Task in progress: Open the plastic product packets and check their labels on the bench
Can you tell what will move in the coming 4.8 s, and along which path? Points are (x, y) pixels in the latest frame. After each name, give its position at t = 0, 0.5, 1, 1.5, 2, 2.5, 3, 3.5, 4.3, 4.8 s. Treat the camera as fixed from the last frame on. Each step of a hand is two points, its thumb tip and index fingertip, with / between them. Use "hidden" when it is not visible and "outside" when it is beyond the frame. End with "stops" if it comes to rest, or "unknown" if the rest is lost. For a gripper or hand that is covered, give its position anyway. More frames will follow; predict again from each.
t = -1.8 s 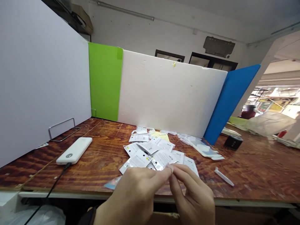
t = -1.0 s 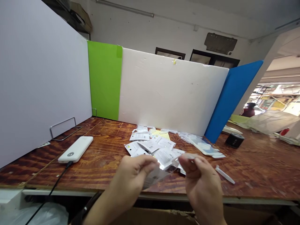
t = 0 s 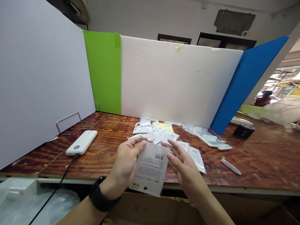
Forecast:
clear packet with white label card: (151, 169) (160, 188) (161, 191) (160, 187) (158, 185) (133, 146) (117, 148) stops
clear packet with white label card: hidden hidden hidden hidden hidden (144, 123) (144, 123) (142, 117) (155, 163) (147, 174)
left hand: (150, 139)/(148, 139) (151, 156)/(151, 147) (144, 162)/(146, 170) (149, 166)/(144, 159) (148, 159)/(141, 155) (130, 149)/(125, 138) (141, 165)/(140, 151) (141, 155)/(137, 144) (155, 147)/(158, 147) (149, 147)/(151, 148)
right hand: (168, 150)/(165, 141) (170, 161)/(165, 153) (181, 173)/(170, 174) (170, 165)/(165, 160) (166, 162)/(163, 157) (153, 163)/(149, 155) (146, 132)/(146, 130) (146, 112)/(147, 110) (162, 149)/(159, 143) (153, 155)/(155, 154)

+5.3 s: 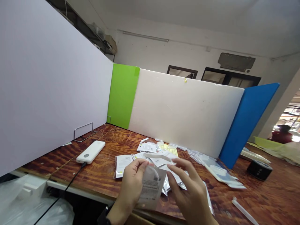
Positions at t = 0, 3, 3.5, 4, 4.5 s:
clear packet with white label card: (150, 186) (152, 179) (153, 189) (151, 197) (150, 195)
left hand: (150, 160)/(152, 165) (143, 163)/(139, 159) (143, 169)/(140, 174) (136, 175)/(139, 185) (143, 178)/(140, 175)
right hand: (168, 173)/(162, 165) (160, 164)/(150, 161) (162, 174)/(160, 175) (175, 182)/(166, 183) (159, 175)/(158, 169)

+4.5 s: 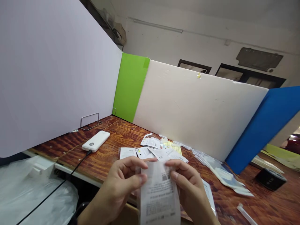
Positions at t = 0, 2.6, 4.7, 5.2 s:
clear packet with white label card: (158, 195) (142, 158) stops
clear packet with white label card: (150, 142) (161, 133) hidden hidden
left hand: (150, 175)/(146, 171) (133, 158)/(130, 146) unknown
right hand: (167, 174)/(165, 167) (158, 133)/(157, 132) unknown

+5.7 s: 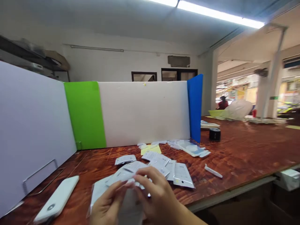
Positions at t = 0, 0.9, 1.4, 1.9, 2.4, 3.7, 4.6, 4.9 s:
clear packet with white label card: (130, 205) (128, 216) (135, 214) (119, 219) (120, 220) (138, 222) outside outside
right hand: (139, 183)/(133, 179) (136, 194)/(127, 193) (139, 188)/(136, 199) (153, 183)/(149, 187) unknown

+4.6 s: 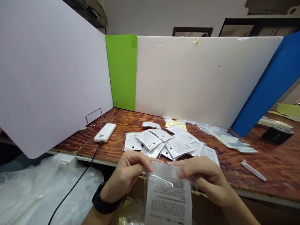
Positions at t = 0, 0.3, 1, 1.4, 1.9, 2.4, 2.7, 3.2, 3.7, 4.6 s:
clear packet with white label card: (149, 139) (149, 139) (149, 139) (149, 139) (149, 139) (149, 139) (149, 139) (156, 127) (177, 133) (155, 169)
clear packet with white label card: (169, 195) (165, 190) (159, 178) (164, 171) (156, 154) (135, 145) (137, 145) (138, 146) (142, 156) (155, 170)
left hand: (150, 167)/(152, 172) (149, 160)/(152, 167) (152, 155)/(147, 153) (155, 153)/(153, 152) (137, 144)/(134, 141) (137, 144)/(135, 134) (129, 135)/(133, 129) (130, 139)/(133, 133) (130, 140)/(135, 132) (145, 144)/(155, 138)
right hand: (186, 172)/(177, 180) (191, 175)/(174, 175) (170, 154)/(165, 154) (161, 152)/(168, 151) (172, 148)/(169, 145) (164, 156)/(153, 158) (154, 155)/(149, 153) (163, 144)/(157, 132) (190, 135)/(191, 128) (161, 145)/(158, 145)

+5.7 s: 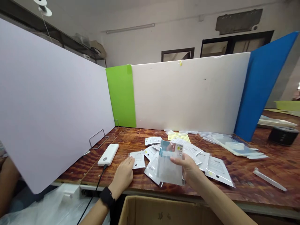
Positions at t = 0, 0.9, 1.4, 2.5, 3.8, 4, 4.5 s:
clear packet with white label card: (137, 160) (180, 156) hidden hidden hidden hidden hidden
clear packet with white label card: (170, 162) (178, 157) (178, 157) (167, 154) (159, 154) (164, 159) (166, 165)
clear packet with white label card: (153, 170) (159, 169) (149, 151) (167, 154) hidden hidden hidden
clear packet with white label card: hidden hidden hidden hidden (179, 160) (183, 150) (173, 156)
left hand: (134, 168)/(137, 161) (164, 169)/(157, 158) (154, 155)/(154, 155) (171, 169)/(163, 144) (163, 159)/(155, 140) (166, 170)/(164, 147) (164, 179)/(167, 152)
right hand: (170, 157)/(167, 150) (181, 146)/(181, 143) (181, 148)/(179, 144) (165, 166)/(174, 141) (190, 165)/(180, 159) (186, 151)/(180, 148) (179, 150)/(170, 148)

